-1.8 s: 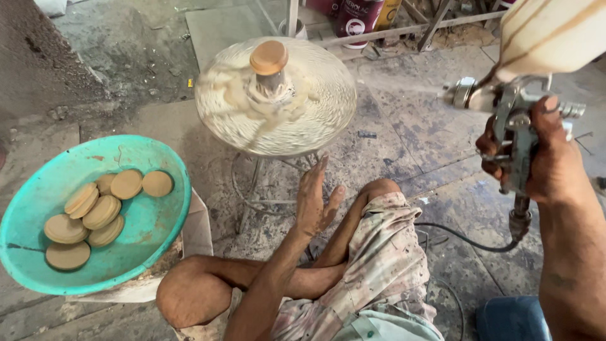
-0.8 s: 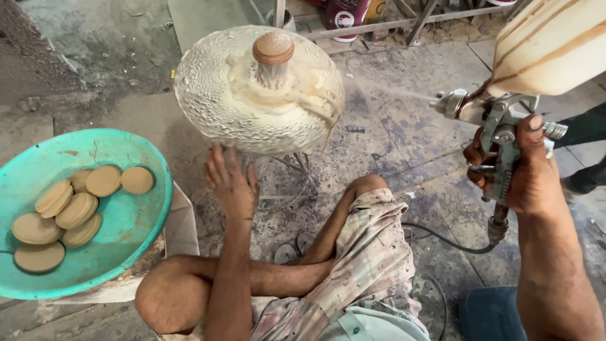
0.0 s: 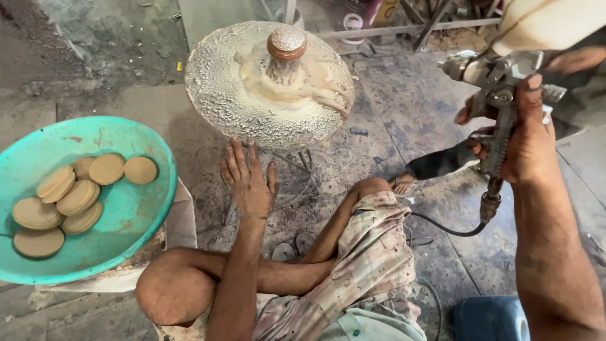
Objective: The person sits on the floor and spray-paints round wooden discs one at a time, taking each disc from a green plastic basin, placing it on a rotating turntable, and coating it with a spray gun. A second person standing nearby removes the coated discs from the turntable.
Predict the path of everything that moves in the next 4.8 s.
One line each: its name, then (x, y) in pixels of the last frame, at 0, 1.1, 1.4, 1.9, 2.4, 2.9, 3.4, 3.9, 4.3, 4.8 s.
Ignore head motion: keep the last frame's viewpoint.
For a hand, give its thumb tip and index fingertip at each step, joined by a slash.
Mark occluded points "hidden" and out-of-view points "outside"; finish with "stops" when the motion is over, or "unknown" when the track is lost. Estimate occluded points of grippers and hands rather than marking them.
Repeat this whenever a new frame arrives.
spray gun with white paint cup: (502, 87) (401, 200) (400, 200) (389, 200) (383, 193) (384, 195) (443, 174) (518, 105) stops
round wooden disc: (140, 170) (145, 164) (144, 164) (122, 121) (256, 52) (287, 42) (281, 44) stops
left hand: (272, 161)/(250, 140) (157, 157)/(140, 141) (142, 155)/(124, 154) (88, 120)/(102, 110) (254, 64)/(224, 43) (281, 52)/(254, 40) (197, 96)/(179, 89) (221, 138)/(202, 130) (314, 186)/(288, 153) (299, 175)/(267, 148)
right hand: (541, 89)/(483, 94) (409, 191)/(405, 195) (407, 199)/(399, 204) (398, 204)/(397, 211) (393, 200)/(385, 217) (394, 200)/(390, 220) (460, 182)/(425, 183) (558, 102)/(502, 127) (564, 97)/(511, 127) (557, 103)/(506, 127)

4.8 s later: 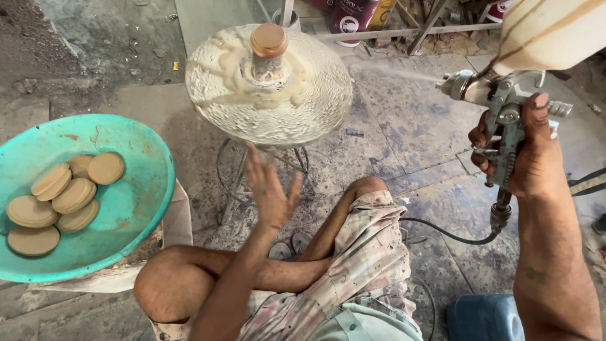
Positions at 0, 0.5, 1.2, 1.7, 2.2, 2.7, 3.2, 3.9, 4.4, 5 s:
spray gun with white paint cup: (509, 102) (513, 121) (519, 117) (509, 101) (439, 143) (405, 199) (392, 201) (384, 196) (379, 192) (383, 195)
round wooden disc: (74, 195) (74, 195) (74, 195) (74, 195) (74, 195) (79, 193) (84, 189) (108, 158) (222, 81) (289, 41)
left hand: (298, 173)/(266, 146) (313, 183)/(292, 147) (269, 165)/(245, 144) (274, 168)/(253, 147) (174, 142)/(152, 134) (98, 194)/(70, 196) (106, 186)/(50, 199) (99, 147)/(83, 149) (219, 100)/(191, 87) (283, 50)/(257, 40)
right hand: (548, 104)/(499, 127) (554, 118)/(494, 147) (560, 119)/(504, 134) (550, 95)/(493, 115) (463, 148)/(431, 156) (410, 206)/(403, 218) (394, 207)/(392, 212) (391, 206)/(384, 216) (387, 199)/(384, 216) (393, 200)/(390, 207)

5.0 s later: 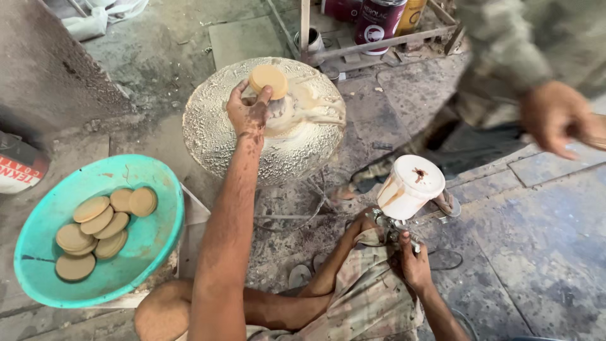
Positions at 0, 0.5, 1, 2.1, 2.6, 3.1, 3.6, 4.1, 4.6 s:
spray gun with white paint cup: (396, 223) (479, 193) (507, 150) (498, 182) (479, 195) (490, 172) (478, 145) (417, 219) (421, 232)
left hand: (271, 87)/(248, 79) (198, 141)/(181, 134) (222, 166)/(188, 155) (323, 223)/(308, 187) (223, 189)/(197, 172) (261, 200)/(236, 180) (252, 202)/(229, 187) (178, 183)/(153, 178) (160, 197)/(128, 184)
right hand: (405, 231)/(407, 236) (505, 199)/(466, 192) (550, 151)/(500, 180) (540, 194)/(490, 205) (521, 207)/(470, 216) (520, 188)/(468, 174) (511, 162)/(466, 159) (425, 223)/(421, 230) (432, 232)/(428, 237)

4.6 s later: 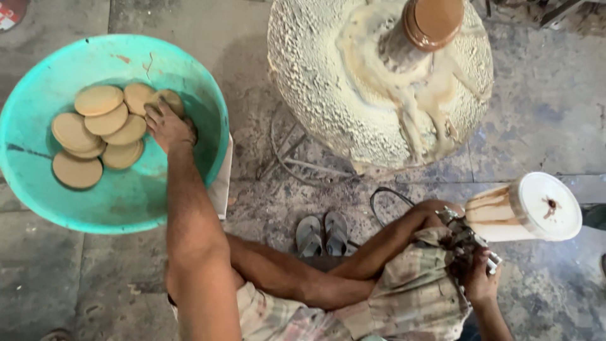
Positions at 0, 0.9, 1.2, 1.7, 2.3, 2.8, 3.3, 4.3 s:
spray gun with white paint cup: (473, 239) (463, 229) (451, 236) (444, 243) (445, 243) (454, 249) (502, 243) outside
round wooden disc: (168, 104) (185, 98) (278, 176) (320, 210) (362, 83) (405, 21) (415, 11) (415, 11)
left hand: (189, 110)/(151, 82) (164, 82)/(152, 79) (246, 152)/(254, 138) (315, 197)/(301, 179) (353, 93)/(303, 52) (398, 30)/outside (332, 29)/outside (387, 206)/(381, 162)
right hand: (488, 245)/(477, 246) (470, 239)/(455, 249) (459, 243)/(449, 253) (455, 252)/(449, 246) (457, 253)/(448, 250) (462, 257)/(443, 254) (520, 262)/(482, 256) outside

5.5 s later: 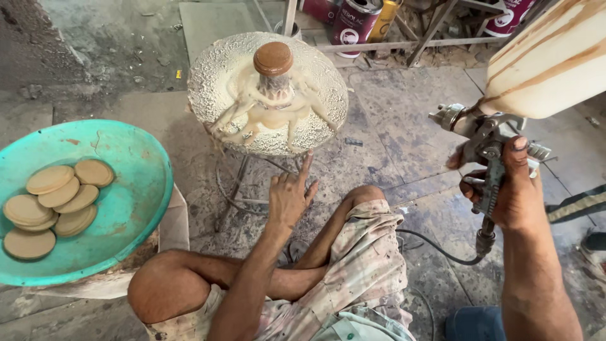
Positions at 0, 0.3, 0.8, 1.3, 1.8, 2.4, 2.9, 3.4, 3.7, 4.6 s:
spray gun with white paint cup: (492, 140) (489, 129) (471, 104) (413, 178) (406, 202) (403, 196) (400, 198) (389, 198) stops
round wooden disc: hidden hidden hidden hidden hidden hidden (98, 218) (62, 178) (97, 149) (241, 69)
left hand: (319, 181)/(307, 152) (294, 178)/(270, 152) (287, 178)/(268, 153) (140, 143)/(103, 138) (78, 184)/(20, 185) (111, 196)/(67, 187) (125, 223)/(106, 199) (29, 160)/(41, 162) (38, 148)/(86, 134) (244, 90)/(213, 63)
right hand: (526, 144)/(478, 142) (522, 125)/(466, 127) (506, 108)/(462, 111) (432, 177)/(411, 181) (417, 200)/(403, 202) (416, 193)/(402, 197) (411, 203)/(396, 211) (396, 204)/(381, 216) (392, 203)/(382, 217) (395, 204)/(385, 213)

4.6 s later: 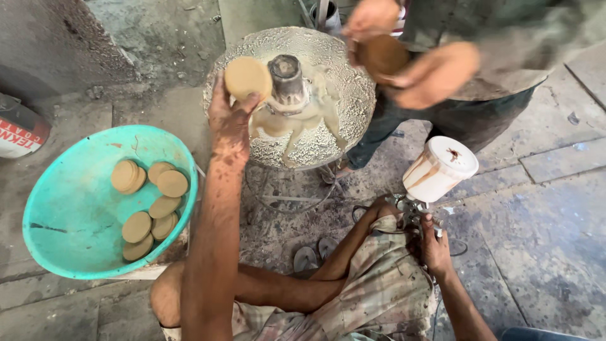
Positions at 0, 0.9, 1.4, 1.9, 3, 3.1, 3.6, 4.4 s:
spray gun with white paint cup: (419, 208) (479, 209) (556, 184) (556, 182) (516, 160) (515, 157) (510, 118) (453, 173)
paint-crusted round turntable: (289, 99) (287, 98) (282, 100) (279, 104) (279, 101) (279, 102) (280, 101) (274, 117)
round wooden disc: (248, 80) (278, 61) (278, 61) (278, 61) (278, 61) (278, 61) (278, 61) hidden
left hand: (256, 98)/(226, 70) (266, 171)/(251, 156) (315, 194)/(298, 166) (280, 180)/(245, 154) (328, 199)/(310, 165) (319, 193)/(300, 161) (321, 193)/(301, 161) (164, 170)/(138, 167)
right hand: (428, 215)/(418, 222) (497, 215)/(460, 210) outside/(539, 194) outside/(538, 199) (563, 171)/(498, 188) (565, 167)/(504, 180) (553, 122)/(495, 116) (471, 176)/(446, 171)

